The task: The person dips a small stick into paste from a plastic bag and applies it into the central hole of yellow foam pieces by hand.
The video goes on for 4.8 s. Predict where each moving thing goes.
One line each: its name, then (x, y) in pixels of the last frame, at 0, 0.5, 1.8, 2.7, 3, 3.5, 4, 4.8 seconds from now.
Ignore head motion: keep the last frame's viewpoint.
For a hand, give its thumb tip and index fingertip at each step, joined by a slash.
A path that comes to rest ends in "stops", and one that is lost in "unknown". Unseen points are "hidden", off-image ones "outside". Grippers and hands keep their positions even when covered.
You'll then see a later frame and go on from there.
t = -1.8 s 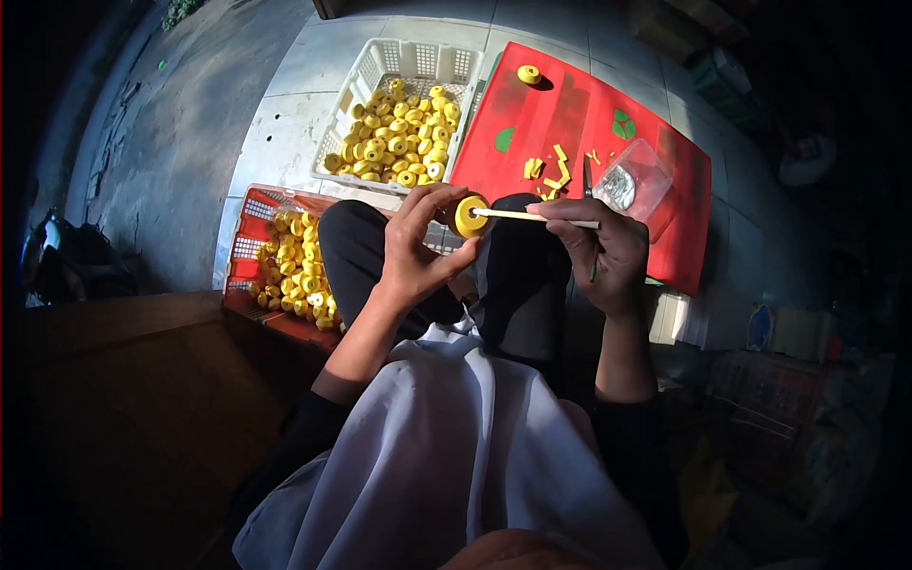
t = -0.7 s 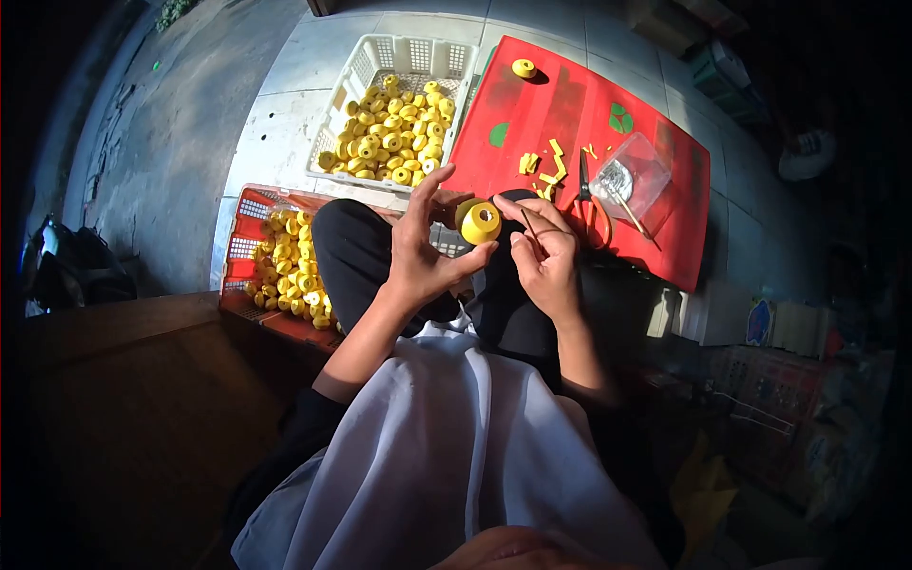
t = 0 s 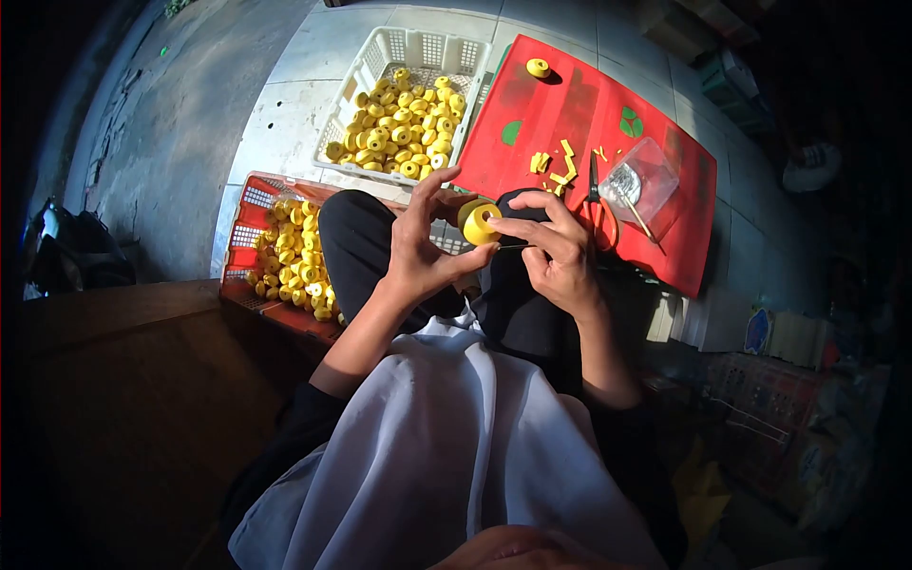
round yellow foam piece with central hole: (482, 224) (459, 186) (425, 187) (437, 195) (443, 197) (467, 204) (483, 199) (489, 193)
thin dark green stick: (516, 247) (557, 190) (551, 131) (542, 142) (551, 150) (557, 152) (562, 153) hidden
left hand: (492, 245)/(455, 167) (432, 185)/(473, 185) (402, 191)/(428, 178) (412, 198)/(437, 183) (420, 199)/(445, 186) (441, 205)/(468, 192) (459, 201)/(489, 193) (467, 194)/(495, 190)
right hand: (533, 241)/(499, 221) (520, 190)/(516, 174) (562, 147)/(561, 137) (557, 162)/(552, 154) (565, 169)/(559, 161) (576, 181)/(570, 170) (580, 180)/(579, 163) (575, 195)/(573, 179)

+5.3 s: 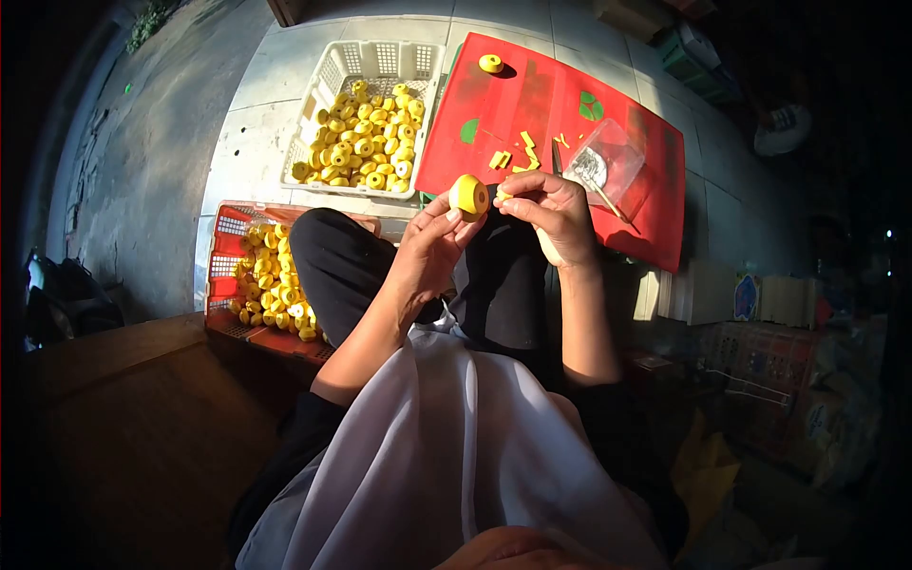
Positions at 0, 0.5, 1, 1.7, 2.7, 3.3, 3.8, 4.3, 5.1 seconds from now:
round yellow foam piece with central hole: (469, 197) (467, 199) (462, 199) (434, 214) (448, 209) stops
thin dark green stick: hidden hidden hidden (499, 139) (523, 190) (504, 208) (508, 211) stops
small yellow foam strip: (503, 195) (487, 197) (467, 204) (442, 212) (456, 207) stops
left hand: (457, 209)/(471, 186) (459, 218)/(466, 186) (458, 218)/(457, 184) (432, 209)/(428, 193) (458, 221)/(447, 182) (461, 225)/(440, 184) (447, 223)/(437, 177) stops
right hand: (509, 202)/(507, 189) (489, 202)/(489, 193) (486, 200)/(483, 190) (522, 150)/(521, 145) (490, 198)/(490, 193) (477, 205)/(477, 199) stops

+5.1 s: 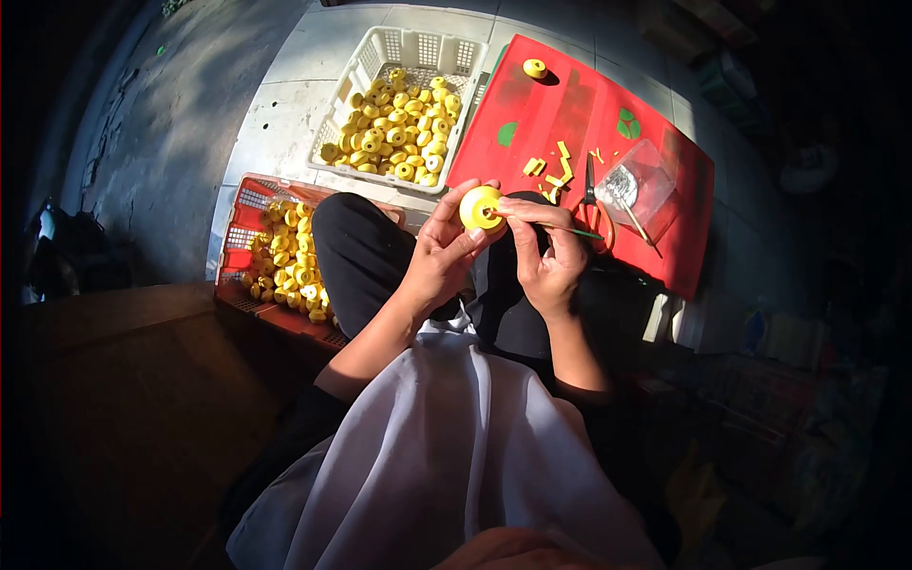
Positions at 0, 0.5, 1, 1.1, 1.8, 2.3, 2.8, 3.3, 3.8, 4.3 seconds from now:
round yellow foam piece with central hole: (482, 209) (478, 212) (481, 220) stops
thin dark green stick: (551, 225) (570, 226) (542, 222) (538, 218) (525, 213) (522, 209) (542, 207) (540, 211) (544, 218) (542, 225)
left hand: (483, 232)/(479, 180) (479, 221)/(478, 183) (499, 239)/(486, 191) (500, 240)/(487, 191) (499, 243)/(489, 196) stops
right hand: (517, 217)/(517, 209) (542, 220)/(544, 212) (509, 224)/(512, 217) (508, 224)/(512, 217) (504, 226)/(511, 221) (503, 224)/(510, 219) (505, 217)/(514, 217) (499, 223)/(508, 220) (506, 222)/(511, 217) (507, 227)/(509, 222)

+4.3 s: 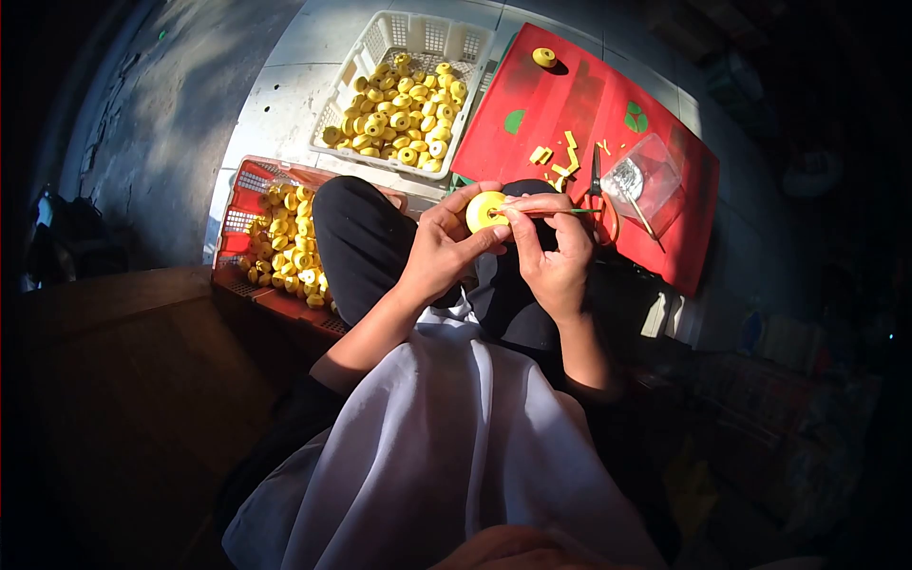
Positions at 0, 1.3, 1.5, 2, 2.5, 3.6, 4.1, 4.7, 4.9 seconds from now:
thin dark green stick: (553, 212) (544, 213) (542, 217) (553, 222) (559, 231) (547, 215) (546, 219) (541, 219) (535, 223)

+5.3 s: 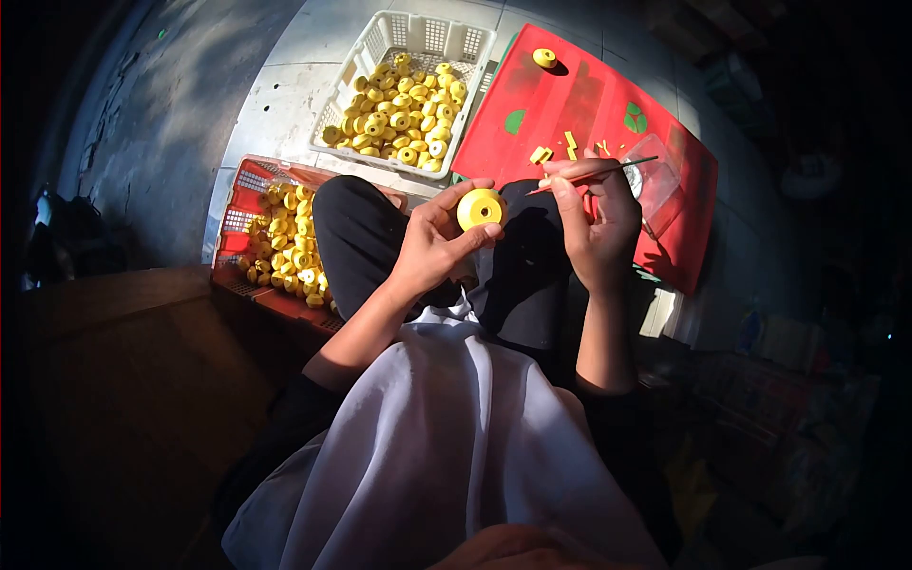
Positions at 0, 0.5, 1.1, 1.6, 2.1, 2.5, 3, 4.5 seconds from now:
round yellow foam piece with central hole: (482, 212) (489, 215) (479, 215) (479, 212) (483, 204) (485, 192) (495, 183) (487, 215)
thin dark green stick: (593, 174) (574, 114) (545, 137) (593, 152) (613, 148) (620, 156) (612, 162) (603, 227)
small yellow foam strip: hidden hidden hidden (553, 154) (561, 160) (565, 163) (550, 177) hidden
left hand: (497, 229)/(490, 185) (507, 241)/(492, 181) (496, 241)/(479, 181) (495, 237)/(480, 179) (498, 226)/(486, 177) (474, 189)/(489, 177) (473, 180)/(504, 180) (488, 211)/(481, 187)
right hand: (562, 180)/(565, 177) (575, 130)/(574, 129) (548, 152)/(544, 146) (562, 151)/(556, 143) (567, 163)/(562, 151) (572, 163)/(568, 151) (555, 182)/(551, 168) (578, 204)/(558, 209)

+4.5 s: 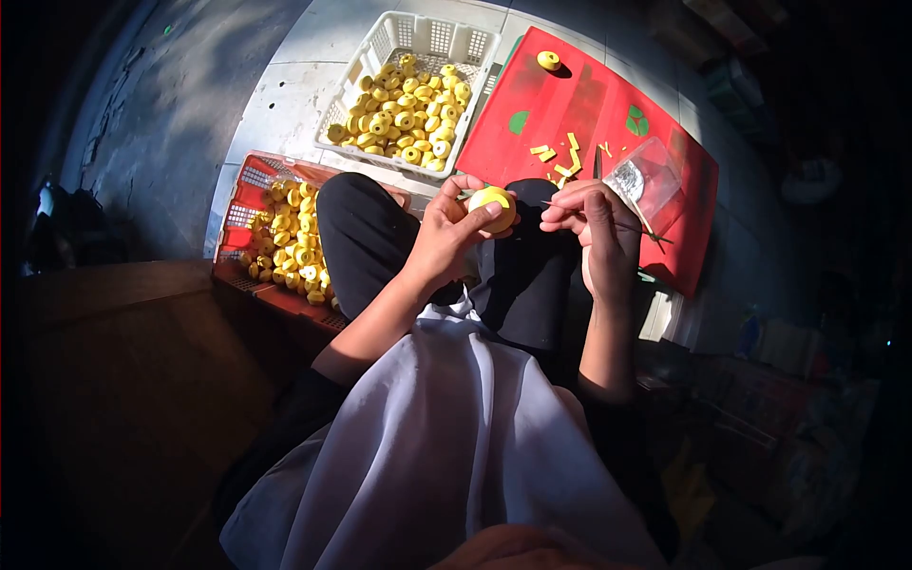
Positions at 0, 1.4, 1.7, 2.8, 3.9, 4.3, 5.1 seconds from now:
round yellow foam piece with central hole: (492, 209) (510, 206) (509, 207) (505, 213) (500, 212) stops
thin dark green stick: (606, 221) (583, 213) (583, 214) (570, 216) (569, 224) (570, 220) (579, 211)
left hand: (493, 206)/(486, 183) (512, 216)/(510, 180) unknown
right hand: (581, 198)/(562, 203) (542, 204)/(548, 202) (540, 206)/(547, 204) (533, 213)/(537, 206) (528, 209)/(533, 206) stops

